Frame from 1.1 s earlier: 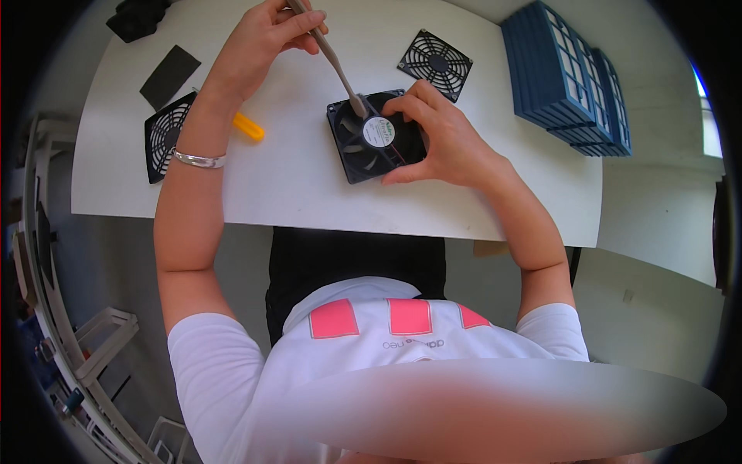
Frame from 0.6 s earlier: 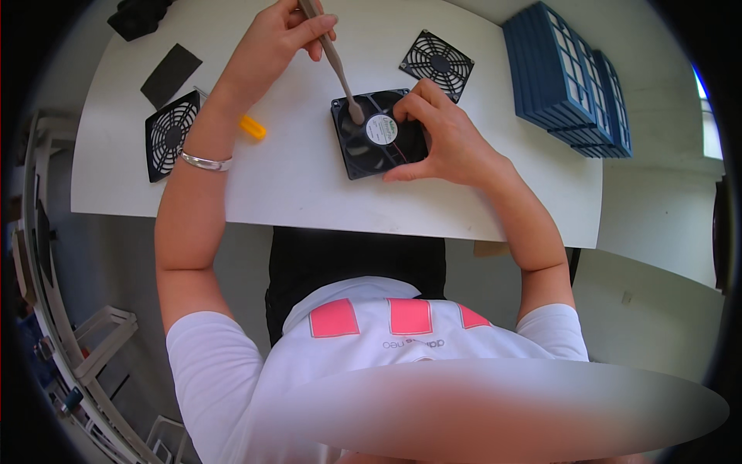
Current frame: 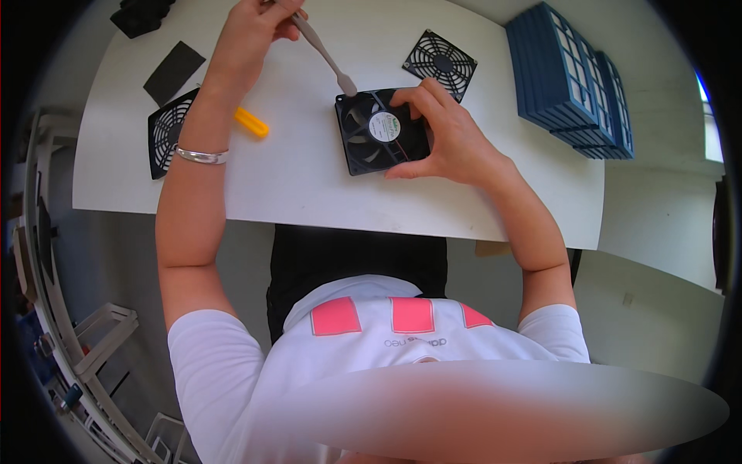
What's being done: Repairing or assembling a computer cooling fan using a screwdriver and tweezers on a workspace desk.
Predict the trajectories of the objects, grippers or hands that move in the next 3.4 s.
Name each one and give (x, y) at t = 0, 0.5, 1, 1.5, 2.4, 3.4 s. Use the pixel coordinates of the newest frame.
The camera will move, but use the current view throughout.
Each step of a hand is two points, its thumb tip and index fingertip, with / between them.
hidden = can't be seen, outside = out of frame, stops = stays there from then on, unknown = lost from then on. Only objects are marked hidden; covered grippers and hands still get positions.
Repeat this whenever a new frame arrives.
black square cooling fan: (383, 131) (384, 130) (387, 121) (385, 113) (374, 98) (378, 121)
gray-brown toothbrush: (311, 37) (299, 36) (327, 55) (337, 53) (312, 25) (334, 44)
left hand: outside/(285, 2) (288, 1)/(281, 9) (322, 14)/(316, 23) (331, 10)/(321, 14) outside (320, 12)/(306, 15)
right hand: (390, 176)/(396, 110) (394, 174)/(402, 113) (389, 169)/(401, 92) (392, 164)/(405, 102) (392, 155)/(401, 103) (399, 175)/(387, 75)

